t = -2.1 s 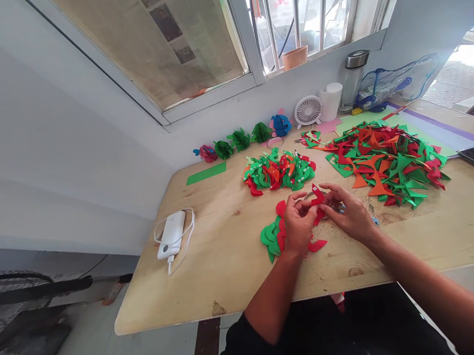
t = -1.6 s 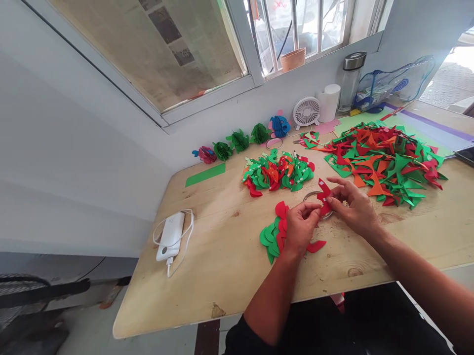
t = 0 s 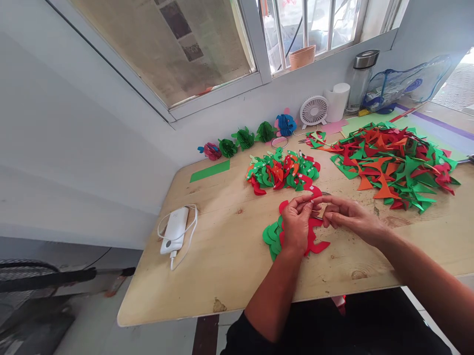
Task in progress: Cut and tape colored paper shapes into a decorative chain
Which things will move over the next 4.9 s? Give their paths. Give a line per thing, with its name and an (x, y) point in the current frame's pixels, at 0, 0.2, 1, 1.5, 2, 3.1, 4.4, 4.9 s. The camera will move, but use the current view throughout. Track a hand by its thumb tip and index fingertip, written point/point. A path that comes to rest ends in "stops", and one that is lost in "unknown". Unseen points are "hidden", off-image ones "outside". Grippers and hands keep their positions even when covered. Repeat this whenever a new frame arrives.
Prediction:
red paper chain piece: (315, 197) (312, 197) (312, 199) (313, 200) (316, 200) (312, 197) (322, 196) (327, 192)
left hand: (314, 200)/(311, 196) (311, 201)/(307, 198) (315, 201)/(314, 201) (314, 202)/(312, 203) (314, 202)/(313, 205) (313, 201)/(313, 200) (323, 209)/(326, 206) (319, 206)/(315, 200)
right hand: (323, 213)/(313, 206) (324, 212)/(313, 202) (325, 213)/(311, 197) (324, 215)/(311, 200) (324, 214)/(312, 198) (325, 213)/(312, 199) (326, 206)/(326, 208) (329, 199)/(331, 204)

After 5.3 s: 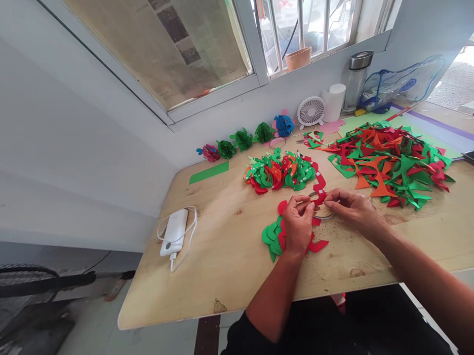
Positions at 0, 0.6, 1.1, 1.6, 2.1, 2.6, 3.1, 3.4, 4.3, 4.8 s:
left hand: (315, 202)/(310, 201) (319, 204)/(319, 204) (327, 208)/(320, 209) (317, 206)/(317, 200) (323, 205)/(323, 208) (319, 204)/(320, 205) (321, 205)/(323, 204) stops

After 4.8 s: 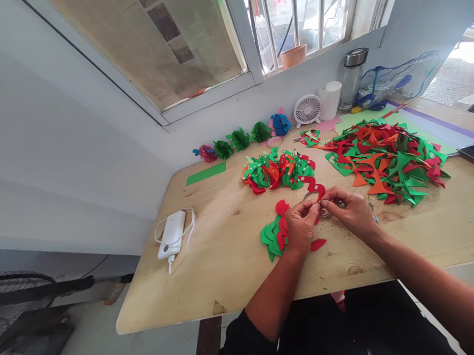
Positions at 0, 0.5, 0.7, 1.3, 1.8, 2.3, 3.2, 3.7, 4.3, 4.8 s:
red paper chain piece: (316, 189) (315, 189) (313, 189) (309, 189) (315, 191) (317, 191) (314, 194) (309, 198) (308, 201) (309, 205)
left hand: (320, 203)/(321, 202) (318, 204)/(319, 204) (315, 204)/(317, 204) (314, 204)/(315, 203) (318, 204)/(317, 206) (320, 202)/(319, 207) (312, 200)/(306, 192) (313, 199)/(305, 193) (311, 201)/(306, 194) (308, 199)/(306, 196)
right hand: (322, 200)/(323, 206) (321, 202)/(320, 207) (322, 202)/(318, 206) (323, 201)/(318, 202) (322, 197)/(320, 201) (321, 199)/(321, 205) (322, 201)/(322, 207) (317, 206)/(321, 213) (319, 204)/(321, 214) (323, 198)/(331, 213)

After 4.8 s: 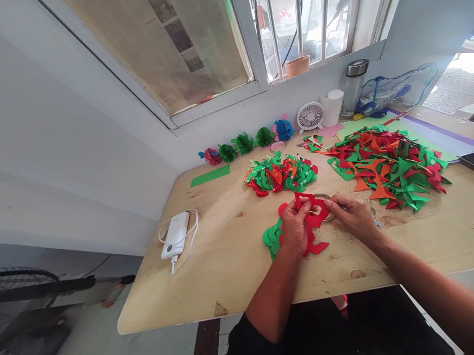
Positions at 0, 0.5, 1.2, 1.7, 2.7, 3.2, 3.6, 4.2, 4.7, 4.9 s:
red paper chain piece: (312, 208) (312, 209) (316, 211) (317, 211) (318, 211) (323, 213) stops
left hand: (311, 202)/(308, 199) (312, 203)/(310, 203) (317, 206)/(314, 205) (318, 205)/(315, 206) (320, 206)/(312, 197) (323, 210)/(317, 197) stops
right hand: (326, 201)/(333, 216) (339, 196)/(335, 198) (341, 206)/(336, 206) (338, 205)/(339, 208) (319, 196)/(323, 202) (315, 198)/(319, 200) (315, 198)/(320, 201) (315, 197)/(320, 200) (316, 196)/(320, 194) (320, 194)/(320, 193)

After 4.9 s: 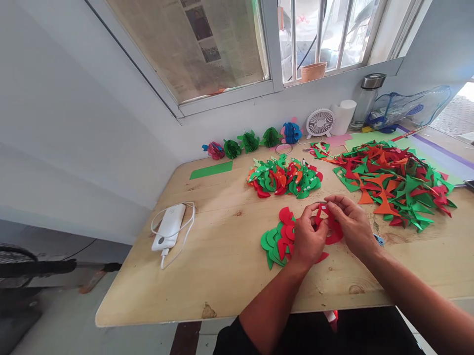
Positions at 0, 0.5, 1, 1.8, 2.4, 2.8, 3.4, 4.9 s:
red paper chain piece: (328, 223) (328, 223) (329, 221) (328, 215) (328, 219) (328, 218) (328, 219) (327, 212)
right hand: (327, 203)/(326, 202) (323, 209)/(324, 213) (328, 204)/(327, 209) (333, 201)/(327, 212) (332, 201)/(326, 204) (333, 201)/(325, 205) (329, 204)/(327, 210) (333, 201)/(331, 206)

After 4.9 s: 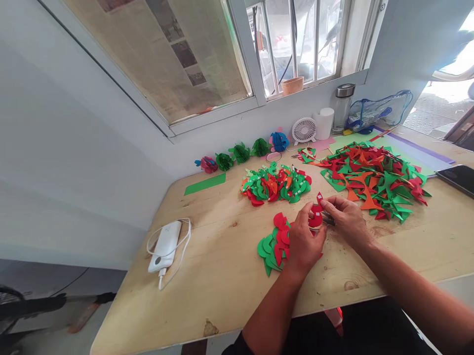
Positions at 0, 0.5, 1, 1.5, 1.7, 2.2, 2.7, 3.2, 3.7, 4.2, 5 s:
red paper chain piece: (316, 212) (317, 212) (315, 212) (312, 212) (315, 211) (311, 215) (313, 217) (287, 210) (290, 212) stops
left hand: (325, 227)/(312, 202) (318, 224)/(313, 204) (310, 215)/(314, 210) (308, 211)/(313, 209) (312, 214)/(314, 210) (312, 215)/(311, 216) (314, 217)/(312, 219) (288, 208)/(287, 210) (291, 209)/(290, 210) stops
right hand: (320, 201)/(320, 207) (321, 200)/(321, 206) (321, 198)/(322, 208) (319, 202)/(319, 212) (319, 204)/(317, 212) (316, 209)/(317, 217) (315, 209)/(315, 216) (324, 201)/(322, 206) (338, 214)/(337, 211) (337, 225)/(341, 223) (339, 217)/(344, 217)

